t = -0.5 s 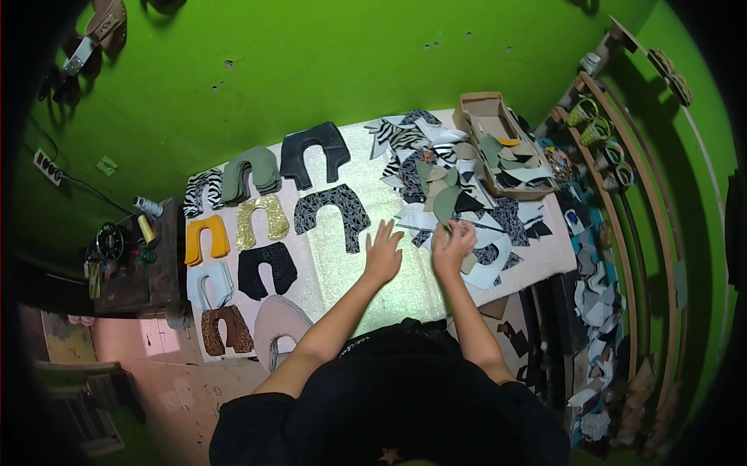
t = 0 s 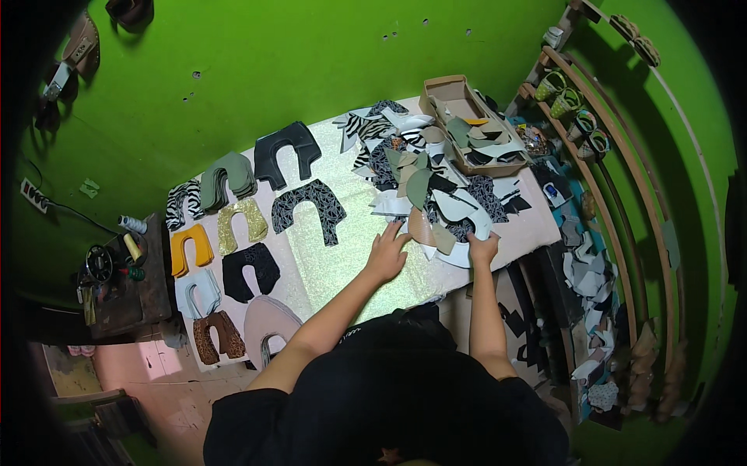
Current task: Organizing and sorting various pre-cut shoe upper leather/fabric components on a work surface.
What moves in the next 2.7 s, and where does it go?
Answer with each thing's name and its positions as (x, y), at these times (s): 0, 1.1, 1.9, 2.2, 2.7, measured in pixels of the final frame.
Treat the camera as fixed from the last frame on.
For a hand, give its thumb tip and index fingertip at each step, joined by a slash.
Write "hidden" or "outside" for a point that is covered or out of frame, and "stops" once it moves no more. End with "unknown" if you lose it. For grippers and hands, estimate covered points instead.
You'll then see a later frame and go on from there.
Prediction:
black-gray patterned U-shaped upper: (383, 167) (368, 188) (357, 194) (385, 220) (375, 245)
patterned U-shaped upper with white backing: (467, 207) (469, 195) stops
left hand: (404, 254)/(410, 236) (361, 203)/(359, 196) (342, 208)/(345, 206) (364, 228)/(369, 226) (354, 244)/(359, 245)
right hand: (468, 235)/(491, 234) (463, 207)/(478, 199) (468, 198)/(486, 192) (420, 203)/(422, 187) (385, 222)/(376, 211)

